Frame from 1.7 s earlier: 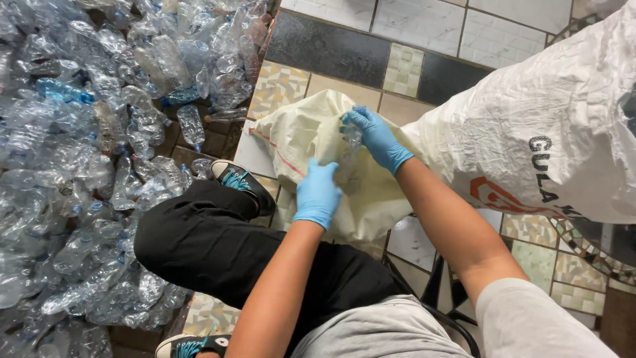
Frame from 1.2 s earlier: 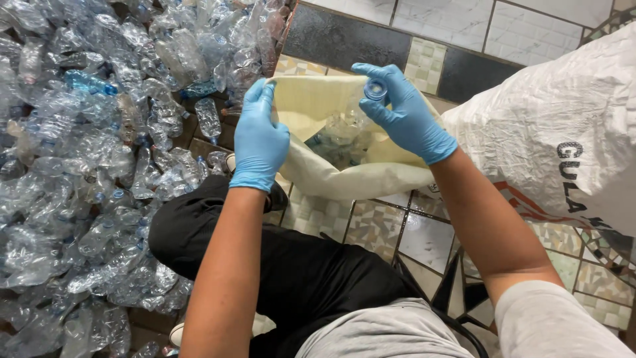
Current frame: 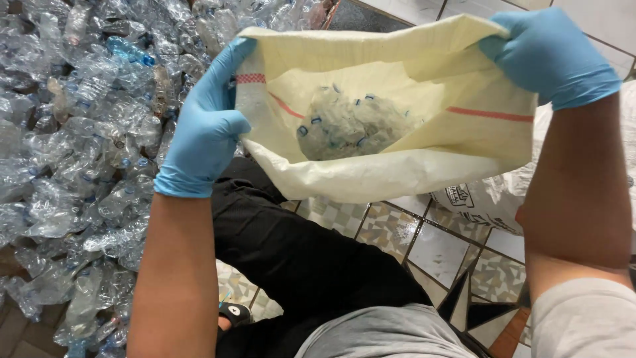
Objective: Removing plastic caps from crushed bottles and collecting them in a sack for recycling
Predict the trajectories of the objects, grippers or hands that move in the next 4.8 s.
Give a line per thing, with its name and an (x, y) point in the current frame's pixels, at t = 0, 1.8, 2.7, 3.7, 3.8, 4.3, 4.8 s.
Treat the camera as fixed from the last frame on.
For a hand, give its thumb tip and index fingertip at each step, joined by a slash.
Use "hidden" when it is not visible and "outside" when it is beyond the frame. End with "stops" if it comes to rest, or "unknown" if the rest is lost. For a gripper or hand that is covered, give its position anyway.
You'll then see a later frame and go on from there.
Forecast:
pale yellow woven sack: (383, 114) (336, 103) stops
crushed clear bottle with blue neck ring: hidden hidden (182, 193) (61, 270) (56, 289) (64, 310) (70, 267)
left hand: (242, 130)/(249, 41) (62, 243)/(9, 232) (61, 297)/(20, 287) (44, 248)/(26, 260) (39, 271)/(11, 273) (30, 296)/(15, 301) (38, 255)/(33, 259)
right hand: (491, 43)/(489, 47) (103, 146)/(78, 129) (192, 212)/(195, 198) (98, 289)/(72, 269) (75, 273)/(68, 273) (65, 252)/(43, 245) (117, 266)/(124, 240)

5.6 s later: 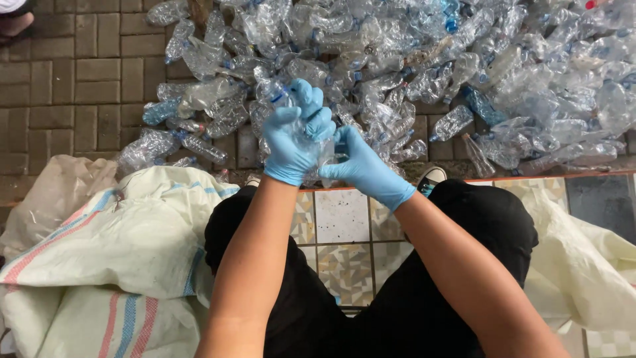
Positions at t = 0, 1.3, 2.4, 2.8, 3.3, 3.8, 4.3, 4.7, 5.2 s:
crushed clear bottle with blue neck ring: (303, 124) (309, 137) (327, 134) (323, 141) (323, 138) (311, 141) (331, 162) (339, 147) (338, 174)
left hand: (305, 113)/(306, 103) (316, 123)/(321, 110) (327, 110)/(331, 111) (329, 116)/(333, 115) (333, 106)/(330, 102) (317, 122)/(315, 117) (353, 149)/(352, 142) (350, 130)/(344, 125) (325, 153)/(369, 132)
right hand: (313, 172)/(327, 149) (319, 169)/(319, 133) (321, 171)/(326, 139) (322, 176)/(328, 136) (336, 158)/(339, 138) (324, 161)/(324, 146) (325, 199)/(323, 185) (328, 156)/(340, 157) (339, 206)/(340, 208)

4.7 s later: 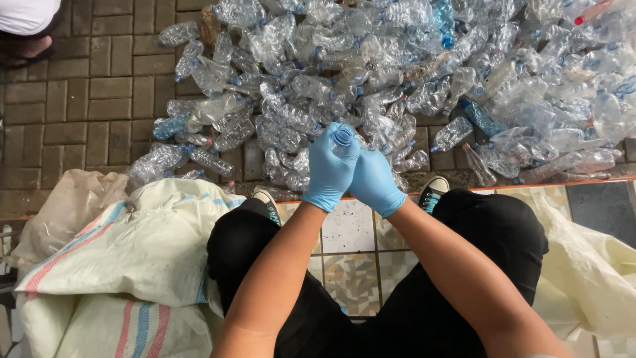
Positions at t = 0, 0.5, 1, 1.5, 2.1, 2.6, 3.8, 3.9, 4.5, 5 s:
pale yellow woven sack: (588, 273) (588, 273) (588, 273) (588, 273) (588, 273) (588, 273) (588, 273) (588, 273) (588, 273) (593, 294)
crushed clear bottle with blue neck ring: (347, 154) (348, 178) (345, 168) (343, 148) (338, 145) (345, 178) (348, 148) (365, 132) outside (573, 281)
left hand: (357, 138)/(351, 133) (337, 159)/(377, 139) (358, 142)/(365, 151) (353, 128)/(352, 136) (349, 116)/(351, 125) (342, 157)/(355, 162) (367, 124)/(368, 133) (361, 122)/(364, 111) (364, 160)/(364, 141) (352, 185)/(346, 165)
right hand: (336, 164)/(348, 165) (349, 209)/(350, 212) (340, 194)/(344, 195) (338, 170)/(352, 163) (333, 164)/(341, 158) (354, 190)/(342, 207) (339, 162)/(353, 156) (359, 149)/(377, 147) outside (579, 292)/(586, 290)

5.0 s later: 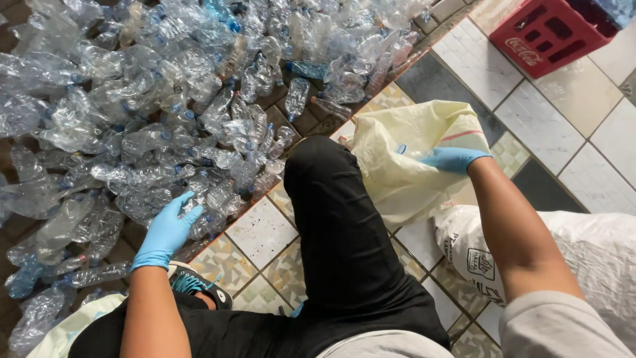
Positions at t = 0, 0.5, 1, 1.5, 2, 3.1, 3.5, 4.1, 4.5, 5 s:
pale yellow woven sack: (412, 159) (429, 164) (433, 180) (413, 126) stops
crushed clear bottle with blue neck ring: (415, 154) (435, 162) hidden hidden hidden hidden hidden hidden hidden hidden
crushed clear bottle with blue neck ring: hidden hidden hidden hidden hidden (205, 166) (162, 133) (156, 198) (158, 208) (160, 208)
left hand: (203, 207)/(193, 193) (206, 214)/(197, 202) (202, 215)/(196, 204) (160, 209)/(162, 215) (121, 218)/(116, 218) (184, 234)/(177, 230) (137, 176)/(115, 170) (129, 207)/(83, 167) (126, 190)/(120, 174) (133, 183)/(122, 175)
right hand: (418, 161)/(428, 154) (440, 182)/(467, 169) (427, 242)/(425, 240) (388, 108)/(387, 84) (224, 142)/(236, 136) (216, 200)/(204, 185) (201, 174)/(156, 142) (204, 210)/(191, 182) (197, 224)/(194, 217) (181, 239)/(179, 212)

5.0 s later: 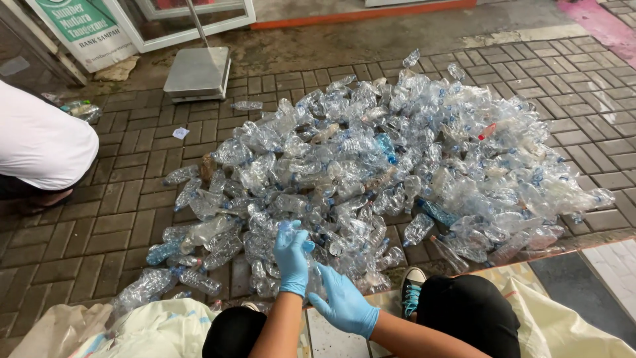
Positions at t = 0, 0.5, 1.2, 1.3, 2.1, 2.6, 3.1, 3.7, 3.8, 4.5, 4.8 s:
crushed clear bottle with blue neck ring: (303, 259) (315, 266) (311, 253) (310, 255) (328, 277) (316, 258) (317, 254) (316, 274) (316, 277) (325, 270) (318, 258)
left hand: (304, 232)/(300, 224) (320, 241)/(321, 228) (309, 238)/(304, 226) (307, 238)/(305, 225) (339, 272)/(343, 257) (320, 236)/(321, 245) (322, 233)/(319, 241) (323, 247)/(320, 249) (325, 253)/(325, 253) (335, 243)/(330, 255) (325, 236)/(322, 240)
right hand: (314, 290)/(317, 270) (316, 309)/(308, 293) (312, 281)/(323, 270) (305, 284)/(316, 273) (330, 318)/(321, 315) (315, 287)/(322, 288) (318, 278)/(320, 278) (318, 275)/(304, 272) (316, 291)/(304, 286) (312, 302)/(313, 304) (321, 293)/(322, 292)

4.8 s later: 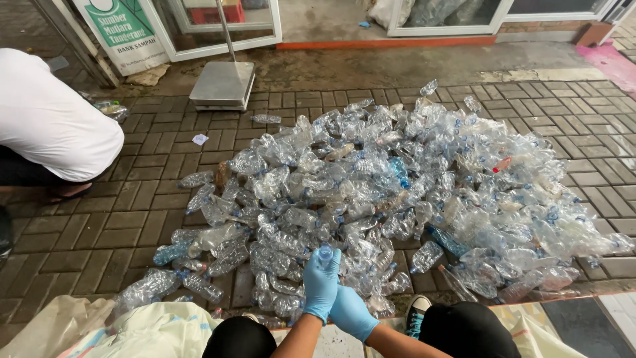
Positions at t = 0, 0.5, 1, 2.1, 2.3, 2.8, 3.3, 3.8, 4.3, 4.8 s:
pale yellow woven sack: (535, 338) (535, 338) (535, 338) (535, 338) (535, 338) (535, 338) (535, 338) (535, 338) (535, 338) outside
crushed clear bottle with blue neck ring: (328, 273) (321, 281) (318, 267) (321, 285) (316, 283) (316, 285) (320, 288) (455, 239) outside hidden
left hand: (339, 251)/(335, 255) (330, 256)/(330, 258) (311, 234)/(319, 252) (310, 251)/(315, 246) (313, 252)/(312, 248) (318, 251)/(317, 247) (320, 258)/(324, 250) (325, 255)/(337, 239) (332, 271)/(338, 262) (331, 291)/(334, 280)
right hand: (328, 310)/(329, 308) (319, 309)/(320, 303) (326, 283)/(335, 285) (330, 301)/(322, 322) (320, 300)/(321, 315) (315, 301)/(321, 310) (320, 311)/(329, 320) (434, 263)/(425, 268) outside outside

